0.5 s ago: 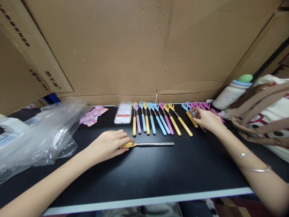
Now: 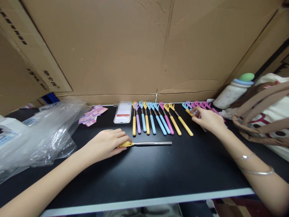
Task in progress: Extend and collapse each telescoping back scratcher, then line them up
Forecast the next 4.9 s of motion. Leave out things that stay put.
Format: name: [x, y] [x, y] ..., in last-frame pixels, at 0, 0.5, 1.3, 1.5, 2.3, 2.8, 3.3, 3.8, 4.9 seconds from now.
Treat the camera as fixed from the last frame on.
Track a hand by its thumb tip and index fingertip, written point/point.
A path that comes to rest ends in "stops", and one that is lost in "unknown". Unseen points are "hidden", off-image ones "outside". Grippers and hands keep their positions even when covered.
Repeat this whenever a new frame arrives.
yellow-clawed metal back scratcher: [142, 144] [141, 146] [136, 147] [133, 147] [127, 137] [127, 137] [127, 137] [127, 136] [126, 139]
yellow handle grip: [193, 116] [168, 132] [167, 141] [167, 142] [167, 139] [168, 138] [168, 135] [168, 133] [167, 141]
left hand: [127, 146]/[129, 143] [125, 147]/[129, 144] [125, 145]/[129, 145] [128, 148]/[131, 144] [127, 137]/[128, 136] [128, 138]/[129, 136] [127, 138]/[128, 136] [128, 137]/[129, 135] [128, 139]/[125, 139]
right hand: [193, 117]/[192, 114] [174, 132]/[169, 130] [171, 143]/[166, 141] [168, 144]/[164, 140] [168, 140]/[165, 139] [168, 140]/[165, 138] [170, 136]/[166, 134] [170, 134]/[166, 133] [168, 139]/[165, 143]

